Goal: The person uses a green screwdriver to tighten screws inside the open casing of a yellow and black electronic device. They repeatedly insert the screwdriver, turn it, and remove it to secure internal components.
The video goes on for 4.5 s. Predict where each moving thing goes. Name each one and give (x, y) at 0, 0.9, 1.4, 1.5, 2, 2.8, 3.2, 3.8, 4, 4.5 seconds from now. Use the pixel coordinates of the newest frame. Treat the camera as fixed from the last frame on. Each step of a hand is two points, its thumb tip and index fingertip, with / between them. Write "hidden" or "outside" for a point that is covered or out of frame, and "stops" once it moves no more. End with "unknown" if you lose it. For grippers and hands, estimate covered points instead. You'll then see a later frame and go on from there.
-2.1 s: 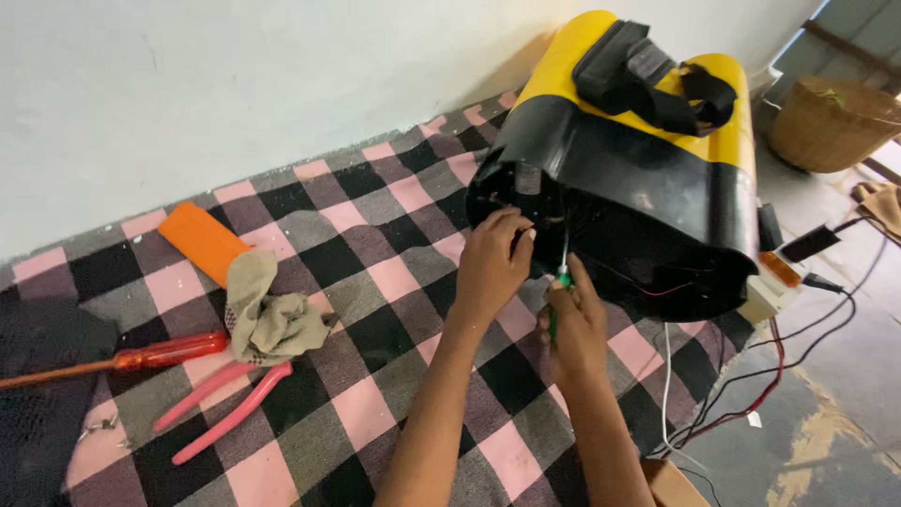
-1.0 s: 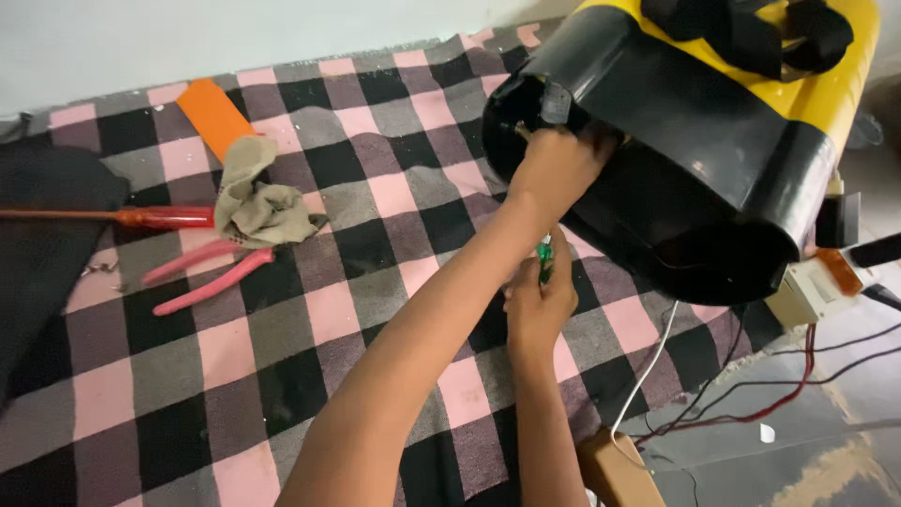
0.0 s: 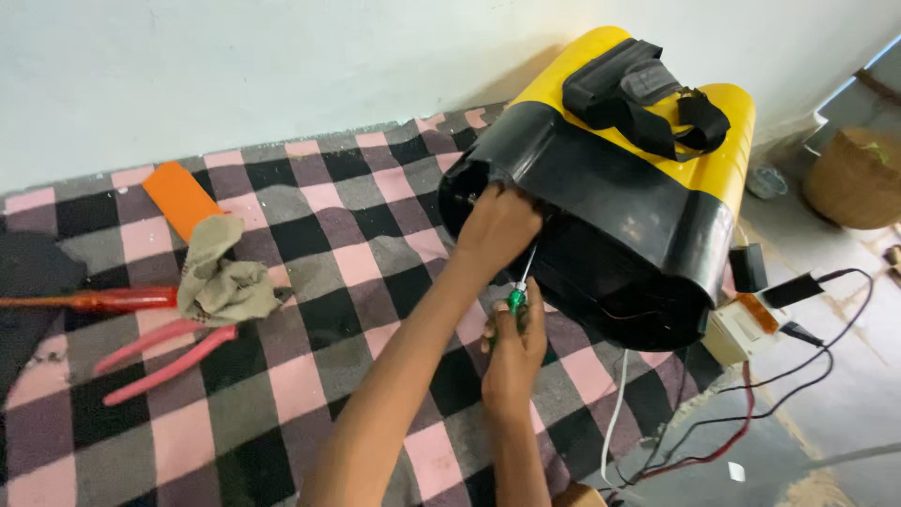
green-handled screwdriver: (518, 293) (526, 276) (522, 278) (522, 278) (527, 273) (501, 259) (503, 271) (503, 274) (509, 265) (513, 266)
left hand: (527, 214)/(525, 214) (515, 227)/(522, 212) (518, 227)/(526, 208) (519, 229)/(523, 211) (511, 231)/(527, 213) (473, 307)/(473, 290) (488, 321)/(478, 334) (472, 323)/(484, 294) (503, 326)/(492, 285) (497, 326)/(508, 308)
right hand: (504, 306)/(529, 276) (511, 292)/(536, 264) (508, 295)/(532, 267) (507, 294)/(531, 267) (531, 273)/(520, 273) (492, 262)/(490, 252) (515, 264)/(505, 249) (508, 267)/(501, 265) (518, 262)/(503, 248) (526, 257)/(511, 254)

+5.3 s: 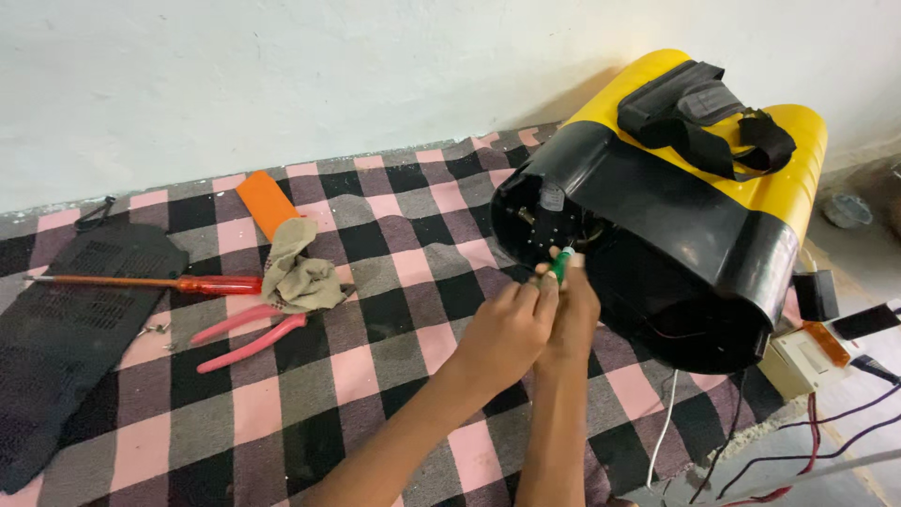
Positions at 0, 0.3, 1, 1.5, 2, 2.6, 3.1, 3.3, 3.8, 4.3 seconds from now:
green-handled screwdriver: (562, 259) (560, 266) (572, 269) (575, 267) (581, 262) (583, 266) (570, 271) (571, 273) (544, 327) (509, 271)
left hand: (535, 317)/(548, 279) (531, 321)/(554, 289) (530, 190)/(545, 162) (525, 188)/(538, 160) (524, 197)/(530, 162) (524, 189)/(528, 161) (525, 209)/(534, 161) (526, 210)/(533, 167) (501, 265)/(509, 245) (502, 289)/(495, 283)
right hand: (570, 263)/(552, 254) (565, 267)/(550, 258) (579, 260)/(568, 256) (571, 256)/(569, 257) (588, 249)/(577, 250) (571, 279)/(592, 250) (579, 262)/(574, 246) (586, 267)/(575, 258) (545, 327)/(549, 302) (510, 273)/(510, 257)

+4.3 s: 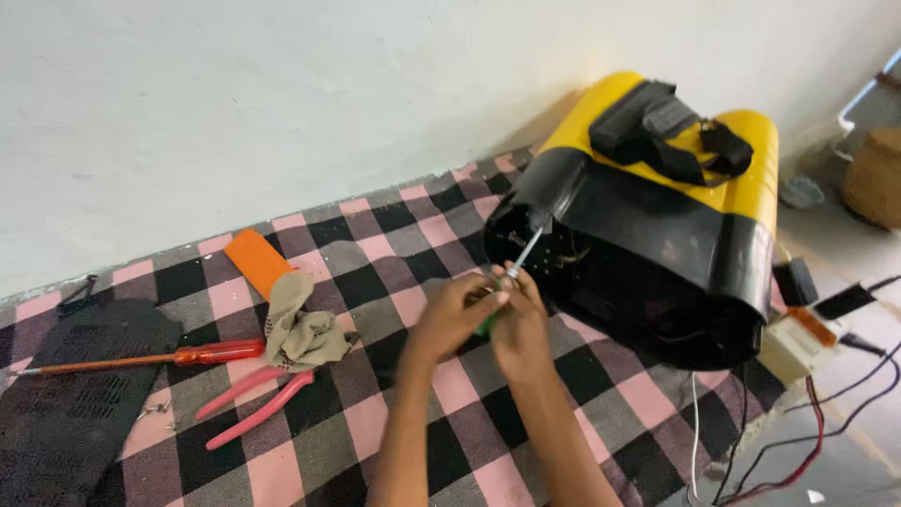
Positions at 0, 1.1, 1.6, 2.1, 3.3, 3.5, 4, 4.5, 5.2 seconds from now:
green-handled screwdriver: (507, 280) (482, 284) stops
left hand: (504, 299)/(494, 294) (468, 300)/(450, 325) (468, 302)/(448, 329) (468, 303)/(451, 331) (467, 325)/(448, 308) (466, 306)/(453, 301) (455, 288)/(458, 300) (464, 319)/(459, 291) (473, 295)/(463, 308)
right hand: (508, 282)/(505, 267) (502, 272)/(488, 267) (502, 273)/(490, 269) (500, 272)/(489, 269) (498, 271)/(499, 279) (504, 267)/(504, 279) (493, 283)/(491, 270) (492, 273)/(492, 272) (482, 287)/(483, 279)

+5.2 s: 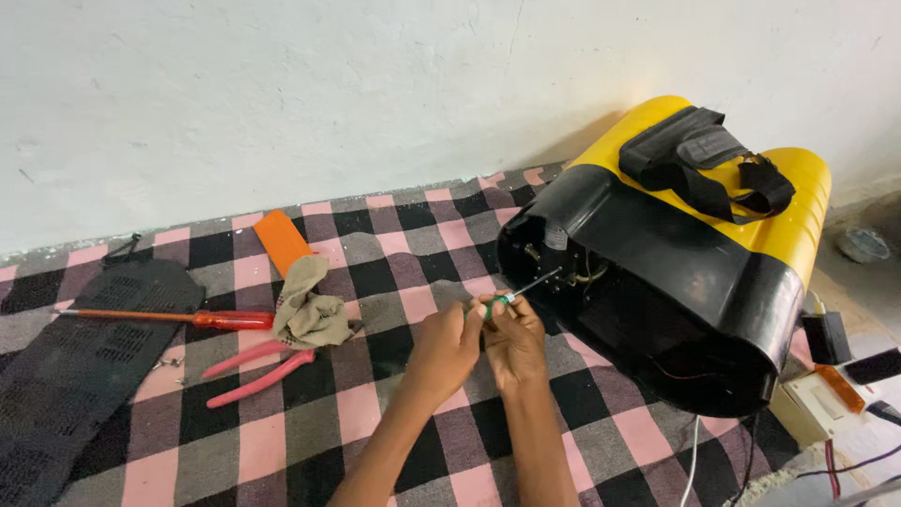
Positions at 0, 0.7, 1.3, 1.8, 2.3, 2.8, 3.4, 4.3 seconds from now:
left hand: (483, 309)/(472, 321) (455, 306)/(462, 317) (463, 302)/(467, 304) (474, 305)/(476, 311) (471, 304)/(474, 306) (471, 311)/(479, 311) (454, 301)/(457, 294) (473, 311)/(459, 304)
right hand: (495, 303)/(498, 295) (494, 311)/(493, 291) (490, 308)/(487, 290) (495, 298)/(490, 290) (503, 292)/(497, 284) (504, 285)/(503, 283) (519, 290)/(520, 278) (530, 279)/(534, 276)

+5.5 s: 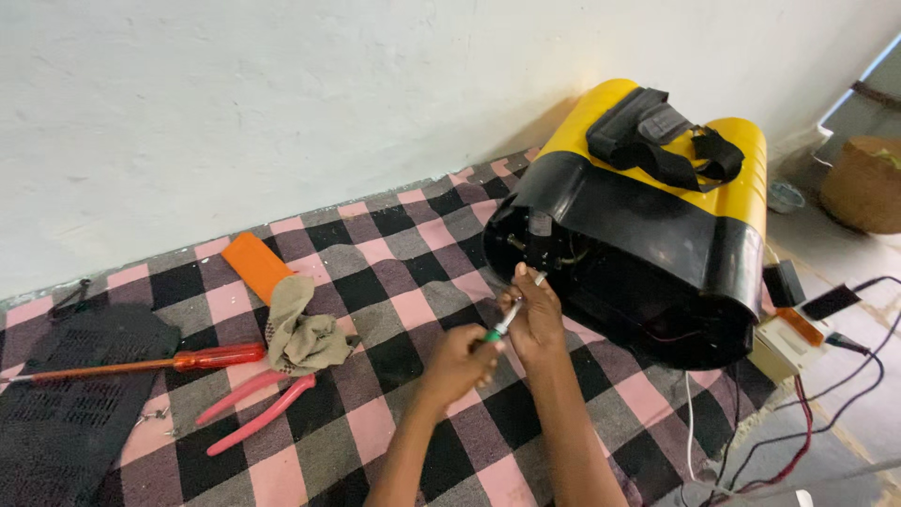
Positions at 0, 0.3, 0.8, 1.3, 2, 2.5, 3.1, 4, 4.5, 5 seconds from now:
green-handled screwdriver: (498, 331) (456, 318) (456, 316) (459, 317) (489, 317) (492, 313) (496, 313) (503, 309) (493, 310) (489, 310)
left hand: (500, 341)/(490, 352) (462, 324)/(467, 334) (462, 323)/(468, 332) (462, 320)/(472, 330) (483, 336)/(476, 321) (485, 335)/(475, 324) (489, 339)/(481, 331) (483, 319)/(487, 325) (482, 330)/(468, 326) (457, 312)/(469, 318)
right hand: (524, 270)/(525, 270) (561, 262)/(529, 261) (562, 265)/(540, 263) (509, 282)/(508, 285) (515, 288)/(510, 289) (517, 287)/(512, 291) (519, 287)/(516, 292) (518, 291)/(516, 283) (512, 291)/(513, 292) (511, 295)/(509, 284)

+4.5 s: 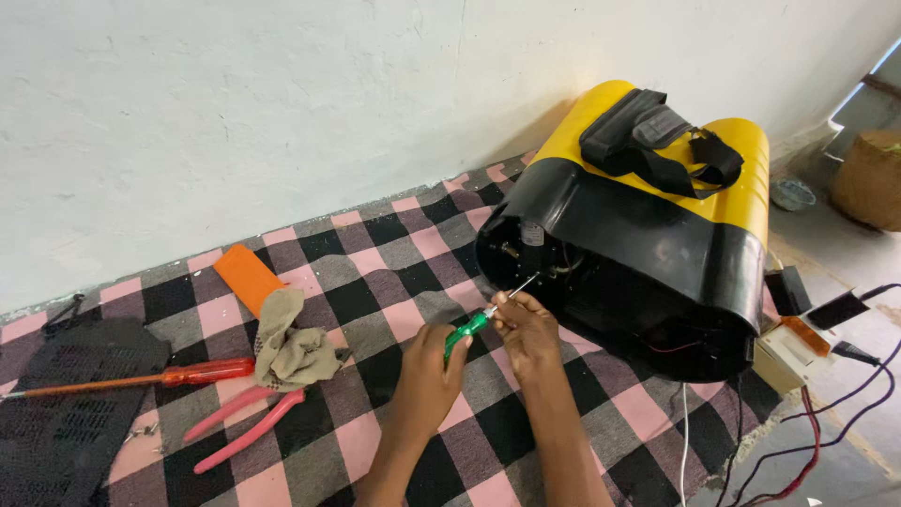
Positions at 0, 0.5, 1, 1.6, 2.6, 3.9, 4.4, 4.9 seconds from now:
left hand: (469, 339)/(456, 334) (445, 320)/(459, 326) (456, 329)/(465, 328) (464, 325)/(455, 315) (465, 339)/(454, 317) (462, 334)/(450, 322) (436, 321)/(453, 326) (453, 339)/(447, 324)
right hand: (503, 297)/(505, 298) (502, 301)/(501, 290) (501, 293)/(507, 297) (478, 309)/(477, 296) (479, 308)/(483, 297) (475, 311)/(480, 305) (505, 295)/(496, 282) (507, 293)/(504, 284)

